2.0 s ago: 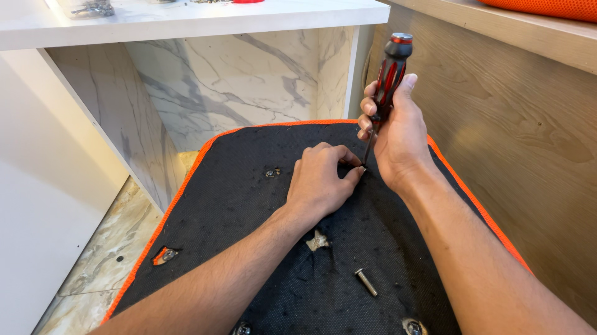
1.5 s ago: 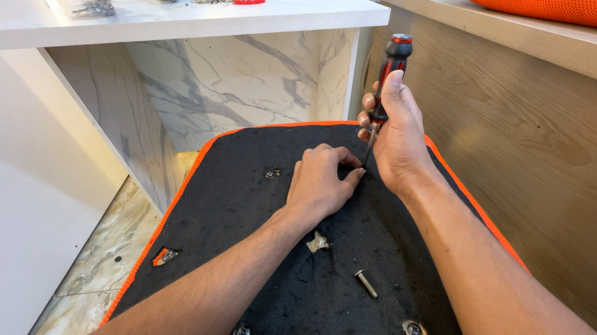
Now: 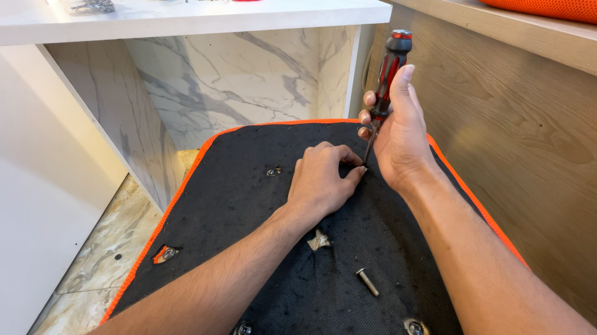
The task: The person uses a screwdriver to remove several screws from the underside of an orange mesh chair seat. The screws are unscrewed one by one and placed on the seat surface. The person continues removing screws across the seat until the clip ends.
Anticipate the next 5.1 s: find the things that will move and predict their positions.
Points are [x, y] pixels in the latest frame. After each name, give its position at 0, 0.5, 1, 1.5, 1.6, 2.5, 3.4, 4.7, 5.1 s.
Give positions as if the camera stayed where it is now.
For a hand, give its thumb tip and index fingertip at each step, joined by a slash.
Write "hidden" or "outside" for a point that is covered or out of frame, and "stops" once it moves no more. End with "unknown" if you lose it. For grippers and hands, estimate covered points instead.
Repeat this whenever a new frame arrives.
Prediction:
left hand: [362, 172]/[357, 166] [361, 171]/[356, 165] [360, 172]/[356, 165] [361, 173]/[358, 164] [362, 174]/[359, 164] [375, 179]/[360, 158] stops
right hand: [415, 64]/[379, 88] [434, 64]/[383, 88] [429, 66]/[390, 85] [439, 65]/[387, 85] [431, 66]/[388, 84] [422, 63]/[374, 86] [414, 62]/[366, 91] [407, 68]/[368, 91] [414, 66]/[372, 94]

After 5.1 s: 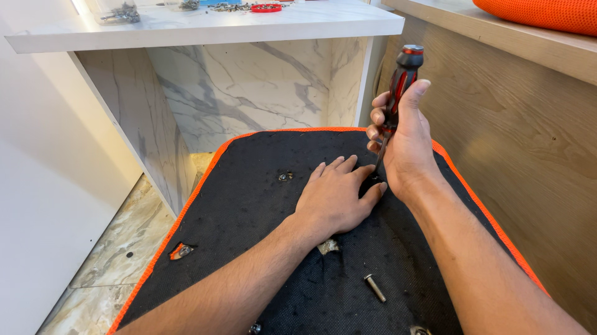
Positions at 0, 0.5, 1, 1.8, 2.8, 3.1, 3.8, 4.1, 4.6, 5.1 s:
red and black screwdriver: [395, 106] [393, 108] [395, 109] [396, 107] [390, 105] [393, 107] [403, 109] [434, 128] [418, 156] [420, 157]
left hand: [383, 188]/[368, 167] [383, 189]/[368, 167] [382, 188]/[368, 168] [379, 188]/[354, 162] [379, 188]/[356, 163] [378, 187]/[359, 164] [378, 186]/[368, 167] [373, 181]/[371, 171] [365, 174]/[362, 171] [370, 172]/[362, 154]
right hand: [424, 79]/[382, 104] [428, 83]/[388, 103] [429, 79]/[384, 100] [430, 85]/[388, 101] [416, 85]/[387, 104] [424, 85]/[385, 103] [445, 88]/[397, 103] [465, 97]/[430, 111] [436, 117]/[416, 134] [439, 118]/[419, 134]

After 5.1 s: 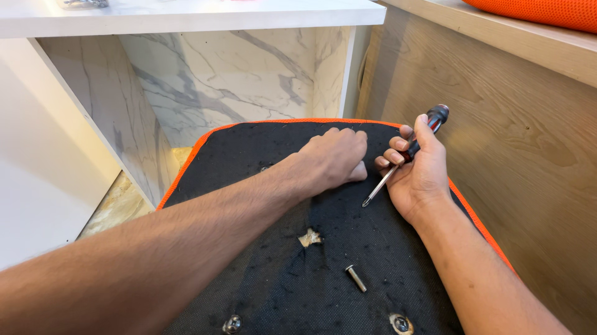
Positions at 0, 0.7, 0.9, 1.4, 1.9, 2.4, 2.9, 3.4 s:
red and black screwdriver: [408, 153] [406, 154] [405, 154] [407, 153] [362, 107] [308, 81] [283, 96] [271, 97]
left hand: [357, 169]/[348, 150] [353, 188]/[353, 183] [352, 189]/[353, 184] [353, 193]/[353, 173] [258, 212]/[248, 184] [269, 191]/[269, 169] [268, 174]/[265, 164] [270, 169]/[264, 167]
right hand: [426, 113]/[407, 129] [432, 115]/[407, 131] [429, 113]/[405, 130] [430, 122]/[406, 131] [368, 82]/[355, 83] [305, 55]/[303, 39] [291, 63]/[269, 67] [277, 64]/[254, 77]

